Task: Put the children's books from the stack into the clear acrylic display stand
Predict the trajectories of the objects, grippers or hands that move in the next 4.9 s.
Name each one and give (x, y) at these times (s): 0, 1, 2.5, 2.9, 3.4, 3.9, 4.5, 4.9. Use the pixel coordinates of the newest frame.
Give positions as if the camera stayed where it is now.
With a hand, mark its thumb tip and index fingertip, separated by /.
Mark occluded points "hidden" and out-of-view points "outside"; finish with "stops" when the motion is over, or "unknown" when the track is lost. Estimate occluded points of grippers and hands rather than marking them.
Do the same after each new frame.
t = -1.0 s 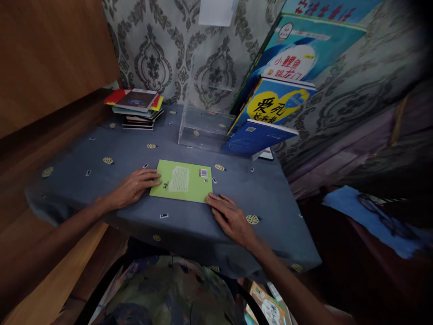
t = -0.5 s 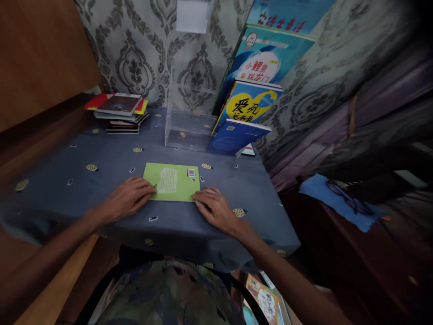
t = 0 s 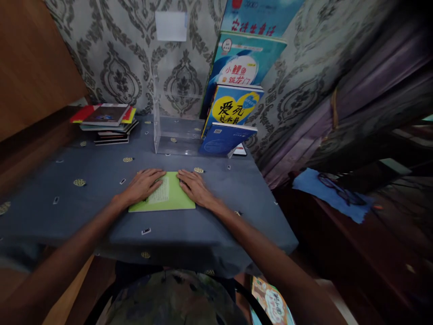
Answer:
green book with girl on cover: (166, 192) (176, 196) (173, 226) (187, 178) (183, 189) stops
left hand: (162, 181)/(167, 173) (168, 181)/(167, 182) (163, 202)/(174, 197) (173, 183)/(172, 173) (167, 174)/(169, 169) (171, 173)/(175, 166) (171, 173)/(175, 165) (176, 174)/(176, 168)
right hand: (180, 183)/(174, 176) (196, 177)/(188, 177) (198, 255)/(187, 246) (209, 152)/(210, 166) (194, 169)/(192, 162) (192, 177)/(192, 167) (185, 206)/(186, 188) (190, 207)/(191, 187)

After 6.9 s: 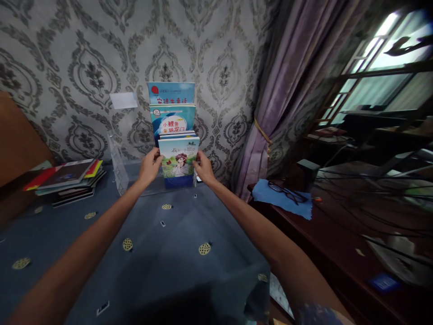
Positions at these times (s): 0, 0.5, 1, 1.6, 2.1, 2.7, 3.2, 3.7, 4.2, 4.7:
green book with girl on cover: (179, 158) (179, 170) stops
book with dark blue front and brown back: (66, 174) (66, 174) (66, 174) (66, 174) (66, 174) (66, 174) (66, 174) (67, 173) (62, 177) (67, 203)
left hand: (162, 157)/(164, 153) (162, 166)/(161, 162) (165, 169)/(167, 168) (163, 173)/(166, 168) (163, 174)/(167, 169) (164, 175)/(167, 169) (157, 183)/(161, 174) (73, 185)/(70, 175) (61, 189)/(69, 185) (60, 227)/(76, 217)
right hand: (193, 162)/(190, 154) (196, 172)/(194, 164) (195, 170)/(191, 163) (196, 171)/(191, 166) (195, 172)/(192, 163) (195, 173)/(192, 164) (188, 187)/(188, 176) (166, 213)/(162, 211) (166, 215)/(161, 216) (165, 215)/(161, 218)

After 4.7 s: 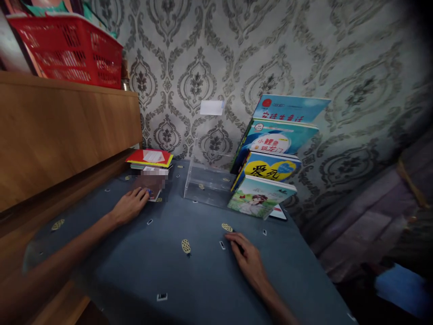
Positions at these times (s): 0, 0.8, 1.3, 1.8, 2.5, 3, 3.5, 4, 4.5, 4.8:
book with dark blue front and brown back: (150, 184) (151, 204) (167, 241) (169, 246) stops
left hand: (141, 201)/(150, 197) (150, 196)/(151, 191) (164, 219)/(167, 215) (165, 219)/(172, 212) (154, 231)/(166, 225) (137, 280)/(155, 277) (174, 285)/(185, 280) (177, 265)/(187, 252) (164, 257)/(173, 244) (150, 274)/(162, 246)
right hand: (231, 240)/(223, 239) (229, 242)/(221, 240) (197, 233)/(186, 229) (171, 231)/(173, 216) (189, 233)/(188, 220) (189, 233)/(187, 219) (189, 233)/(188, 219) (186, 268)/(183, 246) (175, 307)/(168, 286) (172, 303)/(163, 284)

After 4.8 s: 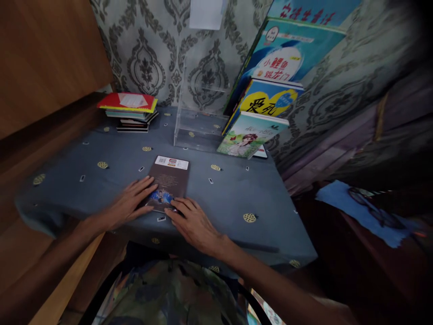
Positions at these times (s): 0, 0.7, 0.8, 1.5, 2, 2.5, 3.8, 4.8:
book with dark blue front and brown back: (166, 183) (169, 208) (168, 207) (172, 164) (186, 175) (184, 178) (185, 178) (189, 187)
left hand: (151, 206)/(158, 186) (144, 230)/(160, 216) (146, 227)/(160, 209) (161, 170)/(164, 163) (178, 172)/(177, 160) (177, 161)/(179, 155) (179, 164)/(180, 155) (180, 177)/(178, 169)
right hand: (173, 220)/(164, 210) (183, 249)/(175, 241) (191, 239)/(179, 230) (196, 156)/(191, 154) (197, 144)/(196, 148) (195, 157)/(192, 156) (186, 200)/(191, 178) (199, 191)/(201, 175)

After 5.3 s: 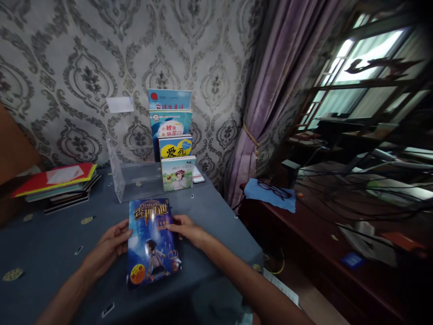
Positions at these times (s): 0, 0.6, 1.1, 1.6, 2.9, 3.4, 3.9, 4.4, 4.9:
book with dark blue front and brown back: (152, 240) (167, 219) (179, 162) (178, 167) (178, 173) stops
left hand: (139, 237)/(141, 220) (156, 218)/(153, 200) (163, 170)/(162, 160) (165, 173)/(164, 165) (166, 173)/(163, 171) (163, 173)/(162, 169) (163, 173)/(163, 170) (167, 182)/(162, 167) (167, 184)/(161, 166)
right hand: (163, 227)/(163, 226) (179, 216)/(180, 216) (190, 167)/(189, 163) (189, 168)/(188, 166) (189, 167)/(187, 165) (189, 167)/(187, 166) (190, 169)/(188, 165) (188, 175)/(186, 169) (188, 178)/(187, 170)

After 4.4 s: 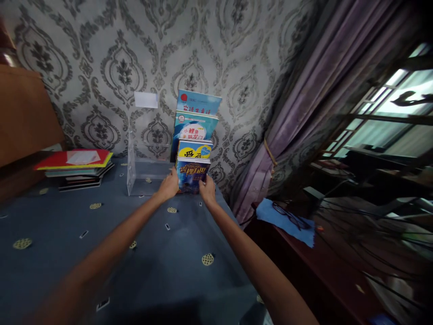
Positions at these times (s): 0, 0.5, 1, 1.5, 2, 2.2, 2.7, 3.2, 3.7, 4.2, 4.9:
red book with white text panel: (76, 159) (76, 159) (76, 159) (75, 158) (73, 160) (73, 160) (69, 175) (85, 219) (106, 227) stops
left hand: (178, 184)/(176, 167) (178, 186)/(175, 166) (128, 191)/(135, 189) (96, 171)/(91, 163) (80, 171)/(85, 169) (79, 171)/(85, 166) (72, 195)/(83, 192) (79, 244)/(97, 234) (100, 222)/(105, 217) (87, 216)/(94, 208) (84, 217)/(89, 215)
right hand: (201, 181)/(199, 174) (200, 184)/(200, 176) (168, 213)/(169, 201) (156, 220)/(153, 211) (154, 221)/(150, 213) (154, 222)/(149, 215) (153, 222)/(147, 217) (151, 223)/(146, 219) (113, 225)/(107, 219) (111, 220)/(120, 205) (122, 241)/(122, 227)

